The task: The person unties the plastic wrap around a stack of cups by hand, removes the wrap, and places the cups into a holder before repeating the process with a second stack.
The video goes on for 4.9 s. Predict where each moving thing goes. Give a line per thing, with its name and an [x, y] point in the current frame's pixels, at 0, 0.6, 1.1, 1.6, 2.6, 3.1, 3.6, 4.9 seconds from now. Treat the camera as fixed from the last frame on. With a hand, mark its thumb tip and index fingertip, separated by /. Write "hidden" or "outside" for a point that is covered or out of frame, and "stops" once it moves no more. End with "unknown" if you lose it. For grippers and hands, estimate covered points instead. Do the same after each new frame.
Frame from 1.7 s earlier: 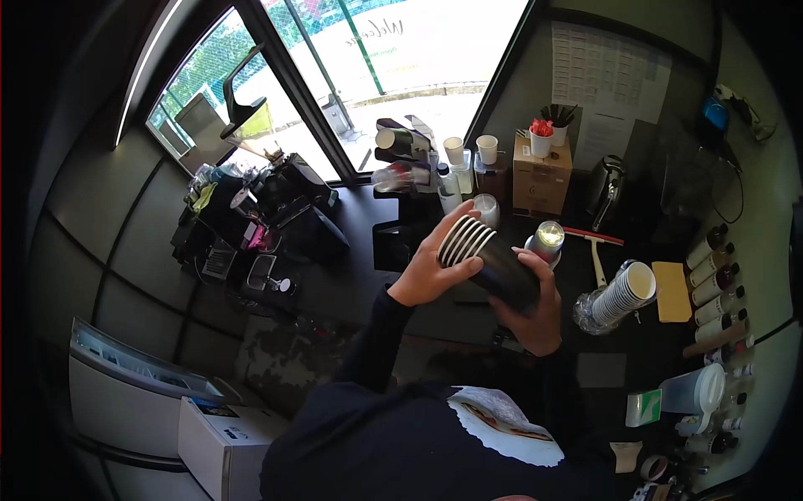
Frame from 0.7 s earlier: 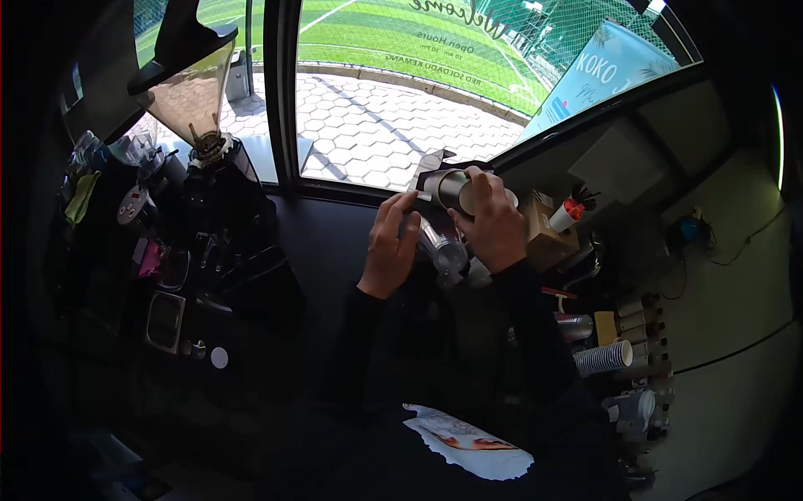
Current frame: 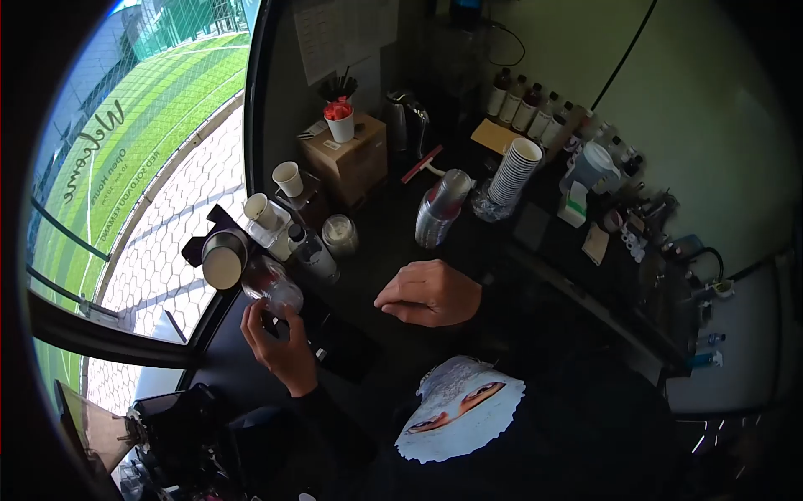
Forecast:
stack of clear plastic cups with red print: [444, 200] [444, 200] [436, 203] [412, 207] [471, 300] [324, 357] [303, 284] [284, 298]
left hand: [289, 313]/[266, 302] [430, 222]/[408, 220] [415, 198]/[429, 201] [426, 213]/[421, 204] [490, 344]/[421, 297] [392, 411]/[264, 356] [315, 338]/[239, 317] [314, 374]/[238, 335]
right hand: [393, 312]/[384, 301] [474, 193]/[458, 191] [445, 173]/[420, 190] [428, 206]/[419, 192] [485, 275]/[442, 253] [340, 318]/[298, 295] [320, 230]/[292, 245] [336, 332]/[299, 255]

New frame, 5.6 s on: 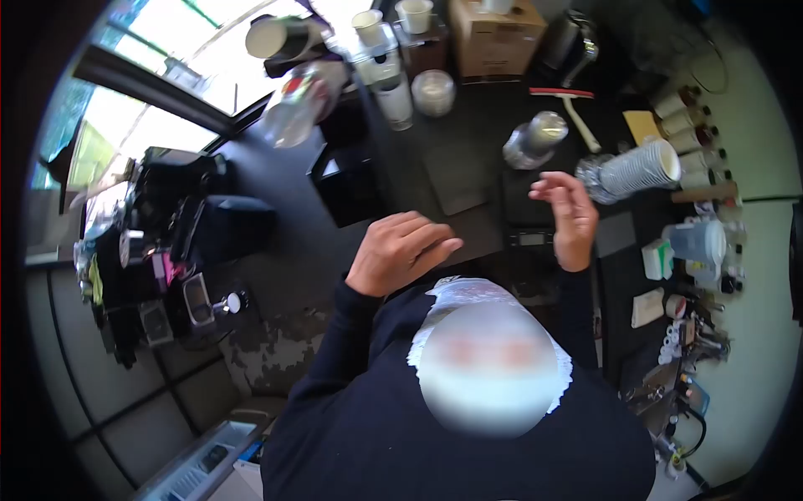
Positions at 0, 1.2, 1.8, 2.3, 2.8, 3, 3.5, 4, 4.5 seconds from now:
tall stack of paper cups in a plastic sleeve: [631, 170] [632, 165] [714, 208] [708, 205] [703, 202] [710, 203] [677, 242] [670, 221] [656, 266]
left hand: [449, 245]/[442, 236] [637, 145]/[629, 152] unknown
right hand: [559, 188]/[544, 176] [674, 153]/[669, 155] unknown

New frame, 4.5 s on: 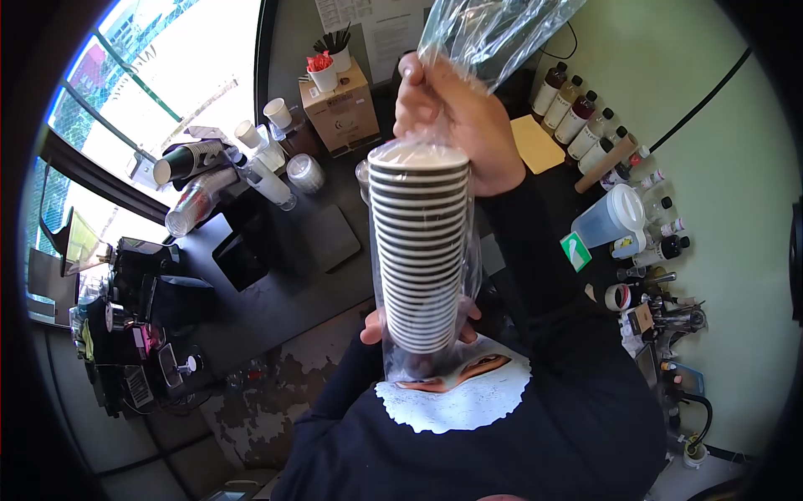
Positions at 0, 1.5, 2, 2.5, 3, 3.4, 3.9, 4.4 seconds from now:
tall stack of paper cups in a plastic sleeve: [420, 253] [261, 339] [271, 328] [274, 340] [244, 370] [226, 347] [277, 375] [331, 409]
left hand: [352, 333]/[465, 273] [252, 358]/[316, 345] [257, 392]/[308, 358] [287, 399]/[328, 366] [248, 409]/[289, 332] [270, 356]/[260, 333] [230, 330]/[251, 351] [300, 347]/[301, 360]
right hand: [429, 54]/[404, 87] [220, 236]/[228, 273] [253, 251]/[252, 244] [234, 226]/[226, 236] [192, 260]/[188, 287] [207, 358]/[205, 346] [285, 383]/[293, 318] [321, 423]/[352, 364]

